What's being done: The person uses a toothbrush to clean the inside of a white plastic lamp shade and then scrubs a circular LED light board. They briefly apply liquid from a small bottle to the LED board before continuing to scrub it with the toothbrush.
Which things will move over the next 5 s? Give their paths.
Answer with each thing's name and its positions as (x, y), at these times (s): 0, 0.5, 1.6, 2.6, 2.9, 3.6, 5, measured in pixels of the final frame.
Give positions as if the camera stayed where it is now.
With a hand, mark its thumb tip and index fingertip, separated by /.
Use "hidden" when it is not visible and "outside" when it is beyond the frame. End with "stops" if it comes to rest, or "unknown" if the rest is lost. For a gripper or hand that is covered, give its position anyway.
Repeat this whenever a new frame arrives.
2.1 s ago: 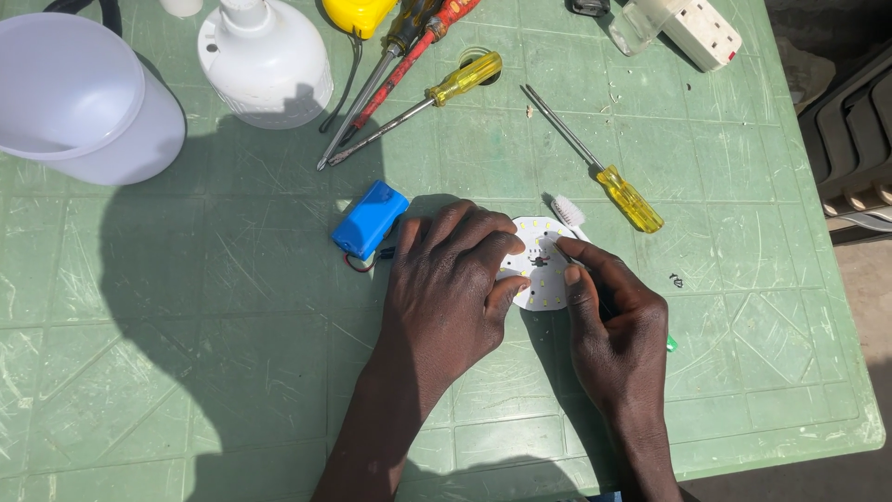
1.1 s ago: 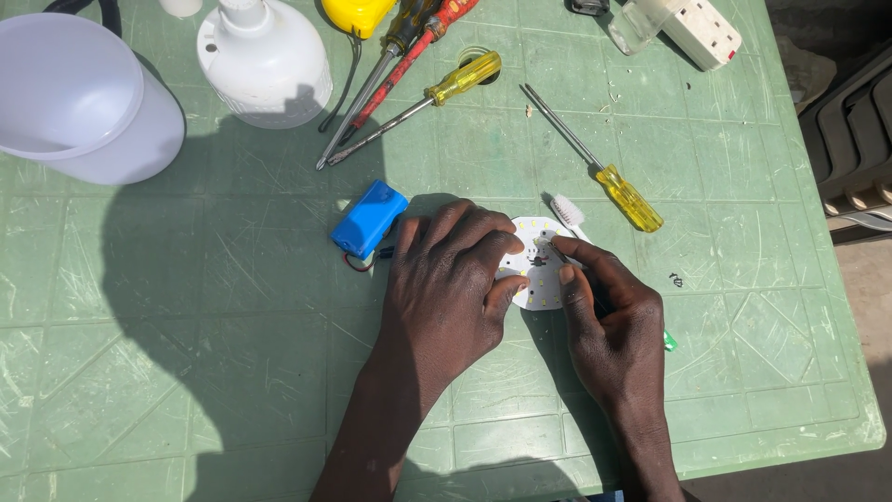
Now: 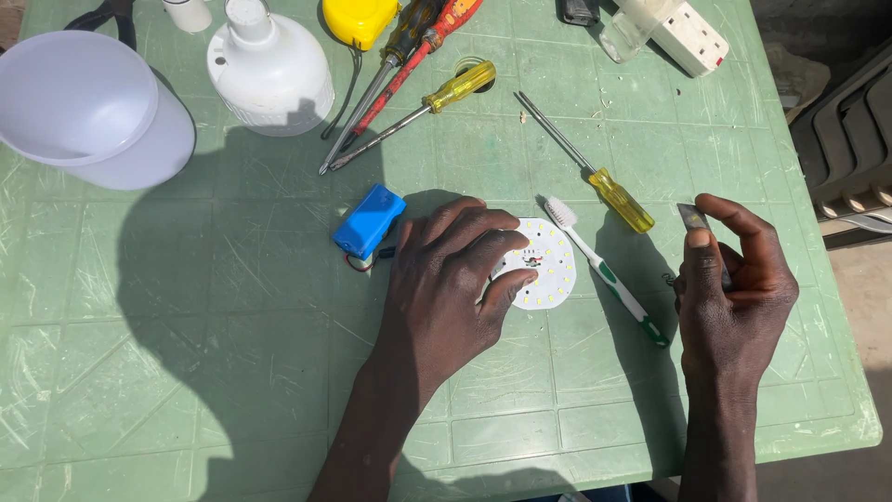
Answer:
metal utility knife blade: (701, 234) (700, 238) (625, 279) (637, 264) (622, 257) stops
small clear flip-top bottle: (633, 27) (633, 27) (633, 27) (633, 27) (633, 27) (644, 37) (554, 183)
left hand: (528, 271)/(522, 250) (498, 227)/(520, 221) (641, 253)/(643, 254) (482, 177)/(526, 141) (468, 159)/(508, 119) (523, 134)/(504, 161) (487, 111)/(521, 138)
right hand: (697, 229)/(696, 205) (741, 235)/(716, 211) (652, 287)/(650, 268) (691, 270)/(691, 258) (741, 241)/(739, 236) (651, 30)/(676, 13) (573, 191)/(561, 137)

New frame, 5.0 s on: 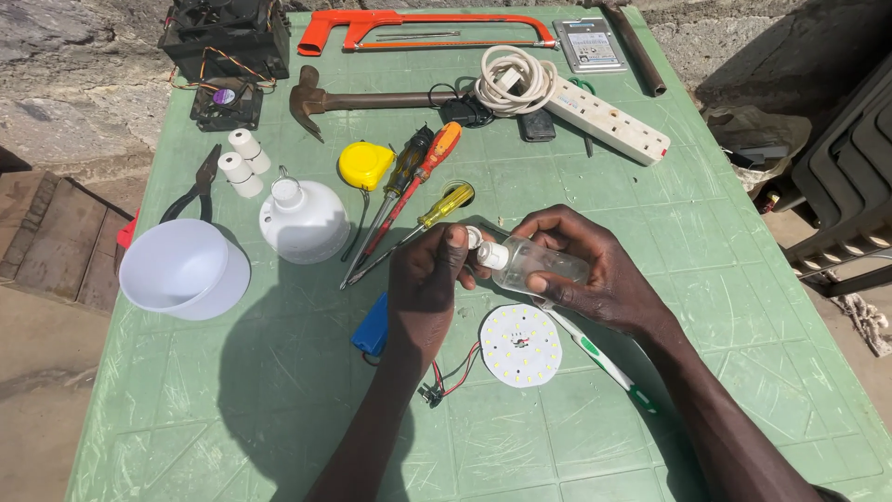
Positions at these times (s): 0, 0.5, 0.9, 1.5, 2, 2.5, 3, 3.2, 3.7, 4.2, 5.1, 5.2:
small clear flip-top bottle: (534, 266) (556, 246) (539, 273) (537, 279) (531, 284) (529, 285) (586, 244) (641, 172) (627, 172) (570, 175) stops
left hand: (454, 230)/(487, 243) (459, 225)/(500, 237) (447, 218)/(490, 237) (444, 220)/(487, 238) (440, 225)/(486, 241) (438, 224)/(484, 242) (430, 217)/(482, 236) (427, 216)/(479, 234) (427, 216)/(478, 235) (427, 216)/(476, 235) (504, 273)/(499, 244) (489, 290)/(488, 269)
right hand: (534, 279)/(521, 236) (567, 229)/(545, 220) (550, 284)/(540, 251) (541, 303)/(533, 264) (540, 301)/(529, 275) (538, 302)/(525, 274) (612, 268)/(600, 229) (662, 194)/(638, 169) (626, 179)/(631, 160) (566, 188)/(581, 152) (583, 252)/(591, 251) (590, 321)/(596, 311)

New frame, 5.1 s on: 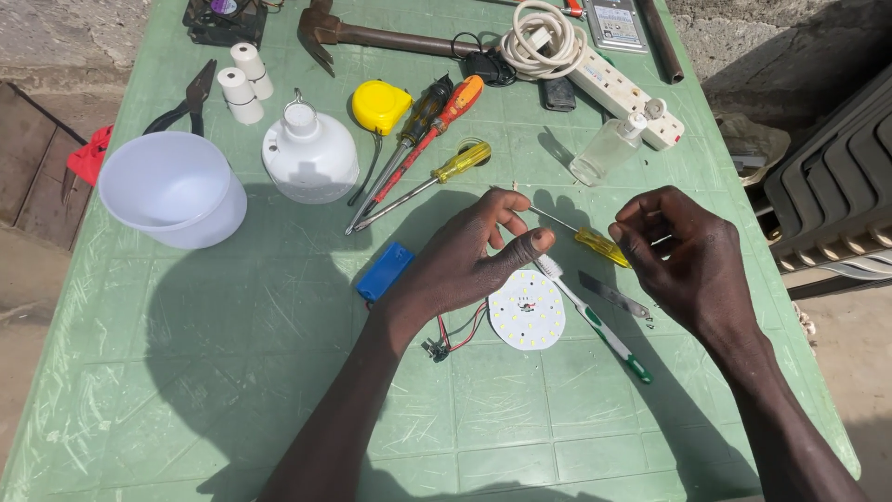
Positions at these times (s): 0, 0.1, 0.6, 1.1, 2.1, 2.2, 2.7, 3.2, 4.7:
green and white toothbrush: (591, 317) (591, 317) (628, 302) (588, 329) (592, 317) (582, 327) (577, 334) (585, 334) (563, 340)
left hand: (545, 240)/(529, 213) (511, 258)/(514, 237) (463, 240)/(495, 220) (489, 348)/(526, 274) (498, 354)/(528, 273) stops
right hand: (615, 229)/(623, 230) (609, 299)/(614, 291) (651, 329)/(646, 326) (597, 347)/(595, 338) (594, 331)/(596, 322) (587, 342)/(585, 334) (584, 353)/(582, 339) (591, 354)/(589, 339) (573, 360)/(563, 342)

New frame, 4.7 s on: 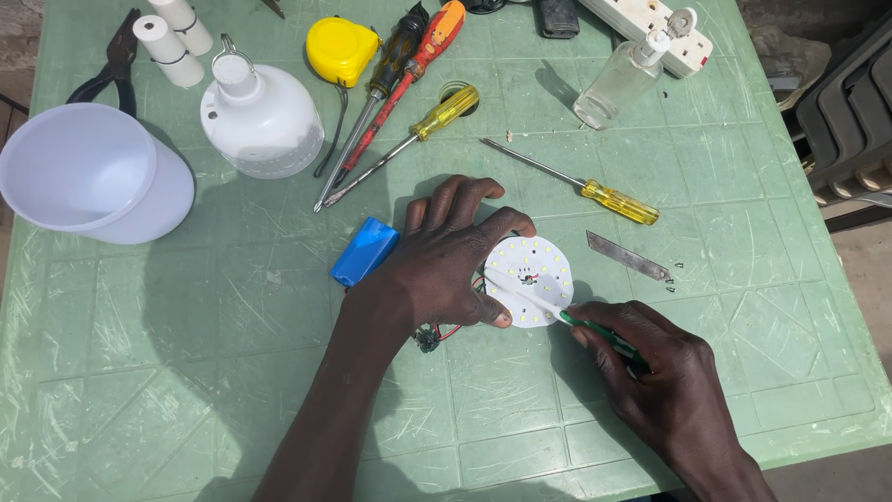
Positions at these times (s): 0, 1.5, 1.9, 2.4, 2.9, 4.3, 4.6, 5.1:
green and white toothbrush: (567, 318) (590, 295) (592, 293) (601, 286) (585, 310) (627, 284) (624, 282) (637, 283)
right hand: (580, 338)/(568, 317) (600, 315)/(594, 290) (603, 312)/(595, 292) (610, 304)/(603, 291) (600, 324)/(583, 307) (638, 298)/(623, 284) (635, 294)/(620, 279) (648, 295)/(636, 282)

